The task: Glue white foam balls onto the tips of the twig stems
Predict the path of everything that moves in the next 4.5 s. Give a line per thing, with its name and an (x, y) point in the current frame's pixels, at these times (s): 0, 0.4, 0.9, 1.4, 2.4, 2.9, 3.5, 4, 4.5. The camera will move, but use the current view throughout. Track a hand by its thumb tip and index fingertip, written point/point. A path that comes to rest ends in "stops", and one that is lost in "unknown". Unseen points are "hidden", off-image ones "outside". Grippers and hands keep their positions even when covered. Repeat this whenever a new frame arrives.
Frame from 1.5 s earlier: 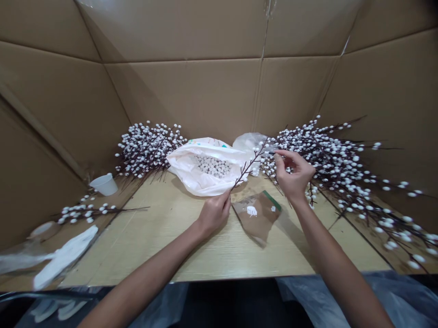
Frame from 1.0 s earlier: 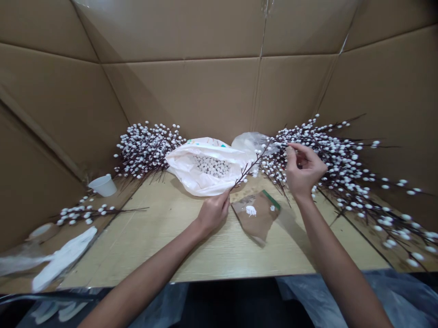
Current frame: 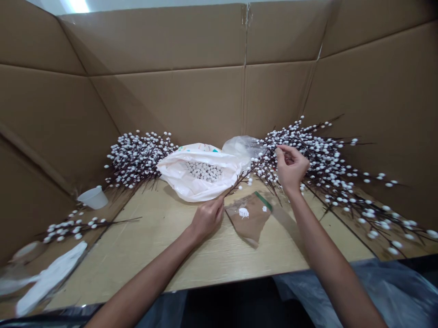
brown twig stem with white balls: (247, 172) (246, 172) (246, 172) (247, 172) (235, 166) (233, 164) (231, 170) (222, 168) (213, 164)
small black glue applicator stick: (274, 148) (274, 148) (275, 147) (276, 146) (282, 144) (266, 190) (271, 207) (259, 203) (269, 212)
left hand: (221, 205)/(226, 200) (220, 205)/(226, 200) (220, 204)/(226, 199) (221, 205)/(226, 200) (223, 201)/(227, 203) (227, 200)/(228, 203) (230, 201)/(229, 200) (229, 203)/(230, 204) (223, 202)/(227, 203)
right hand: (279, 150)/(276, 147) (279, 150)/(276, 148) (279, 150)/(277, 148) (280, 149)/(277, 147) (285, 146)/(285, 144) (269, 191)/(265, 190) (274, 209)/(271, 208) (259, 204)/(255, 200) (216, 191)/(217, 193)

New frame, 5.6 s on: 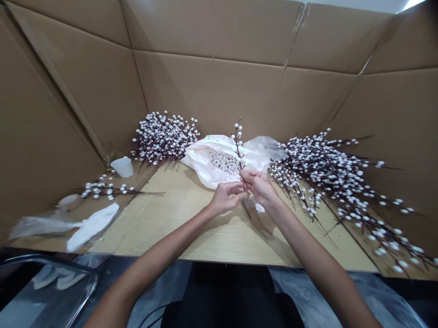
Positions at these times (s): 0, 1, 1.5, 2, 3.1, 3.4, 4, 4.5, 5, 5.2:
brown twig stem with white balls: (239, 155) (286, 75) (320, 71) (311, 60) (292, 62) (284, 65) (269, 71) (264, 77) stops
white foam ball: hidden hidden hidden hidden (258, 120) (260, 118) (269, 118) (270, 121) stops
left hand: (247, 195)/(248, 191) (222, 169)/(224, 167) (229, 168)/(232, 166) (234, 164)/(235, 163) (255, 118)/(259, 115) (255, 117)/(262, 112) (270, 117)/(271, 114) (274, 121)/(271, 117) stops
right hand: (238, 173)/(242, 179) (274, 121)/(279, 125) (296, 111)/(294, 117) (292, 111)/(290, 120) (281, 123)/(280, 130) (277, 124)/(276, 130) (276, 128)/(277, 132) (274, 130)/(278, 134) (277, 127)/(280, 133) (277, 126)/(279, 132)

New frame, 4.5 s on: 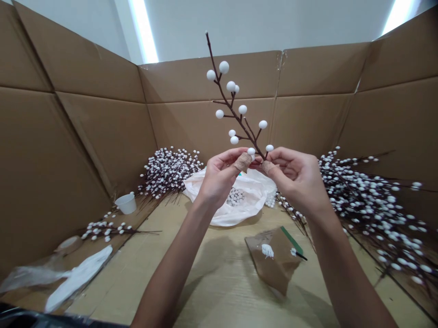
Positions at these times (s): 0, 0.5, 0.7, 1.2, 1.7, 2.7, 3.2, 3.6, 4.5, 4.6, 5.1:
brown twig stem with white balls: (237, 118) (238, 117) (238, 118) (237, 116) (238, 117) (237, 116) (236, 120) (217, 137) (207, 138) (199, 139) (193, 127)
white foam ball: (250, 157) (254, 156) (254, 156) (256, 157) (257, 158) (258, 158) (256, 158) (236, 165) hidden hidden hidden
left hand: (253, 158)/(252, 152) (257, 160)/(253, 153) (257, 158)/(254, 152) (259, 158)/(256, 153) (258, 159)/(254, 153) (260, 161)/(255, 154) (257, 160)/(254, 153) (223, 145)/(230, 142) (222, 147)/(222, 149) (213, 145)/(213, 147) (211, 148)/(209, 145)
right hand: (259, 165)/(263, 169) (261, 161)/(266, 167) (261, 161)/(265, 167) (261, 160)/(264, 166) (261, 160)/(264, 165) (264, 160)/(265, 163) (260, 160)/(260, 163) (243, 169)/(243, 172) (229, 181)/(231, 181) (233, 187)/(233, 189) (222, 203)/(225, 199)

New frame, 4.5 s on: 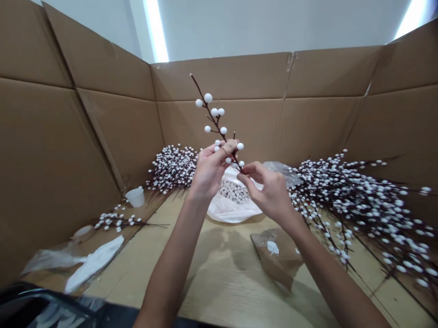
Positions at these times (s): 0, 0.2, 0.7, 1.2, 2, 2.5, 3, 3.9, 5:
brown twig stem with white balls: (222, 135) (216, 135) (212, 123) (208, 119) (243, 136) (264, 149) (266, 152) (260, 158) (262, 158)
white foam ball: hidden hidden hidden hidden (270, 157) (283, 156) (280, 163) (270, 166) (266, 165)
left hand: (238, 143)/(237, 145) (229, 141)/(229, 143) (228, 143)/(226, 141) (221, 139)/(222, 135) (255, 158)/(252, 160) (274, 170)/(267, 175) (272, 178)/(264, 178) (273, 176)/(265, 178) (270, 179)/(266, 181)
right hand: (241, 177)/(242, 176) (244, 183)/(243, 185) (229, 200)/(231, 196) (230, 194)/(228, 194) (271, 160)/(270, 149) (286, 159)/(280, 152) (280, 170)/(277, 159) (268, 173)/(270, 165) (275, 170)/(269, 157)

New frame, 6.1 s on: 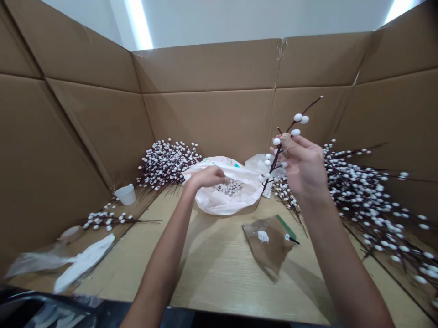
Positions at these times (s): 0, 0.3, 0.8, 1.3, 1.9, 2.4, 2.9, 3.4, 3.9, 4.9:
brown twig stem with white balls: (279, 146) (275, 148) (279, 143) (276, 144) (268, 158) (265, 162) (268, 163) (269, 164) (269, 166) (273, 164)
white foam ball: hidden hidden hidden hidden hidden (243, 149) (248, 149) (249, 151) (249, 152) (254, 149)
left hand: (227, 182)/(225, 184) (228, 191)/(230, 192) (227, 191)/(231, 186) (228, 191)/(231, 183) (242, 184)/(247, 174) (241, 149)/(242, 144) (247, 150)/(248, 145) (247, 151)/(251, 146) (250, 151)/(254, 149) (254, 150)/(256, 146)
right hand: (278, 138)/(282, 139) (271, 141)/(274, 141) (274, 138)/(274, 140) (270, 142)/(273, 142) (259, 151)/(264, 153) (256, 155)/(265, 157) (257, 155)/(267, 158) (257, 155)/(264, 159) (256, 157)/(260, 159) (259, 151)/(262, 156)

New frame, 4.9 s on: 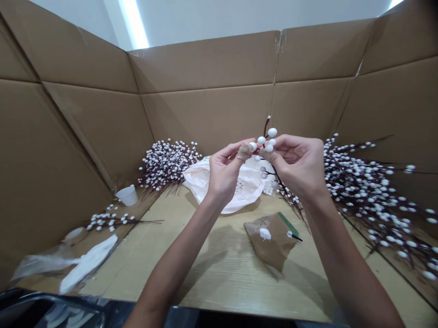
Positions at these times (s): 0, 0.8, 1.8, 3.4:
brown twig stem with white balls: (272, 161) (270, 162) (268, 162) (221, 176)
left hand: (252, 147)/(254, 143) (253, 145)/(255, 142) (251, 144)/(255, 142) (222, 140)/(225, 142)
right hand: (257, 148)/(260, 152) (257, 150)/(261, 153) (259, 151)/(254, 149) (236, 167)/(231, 152)

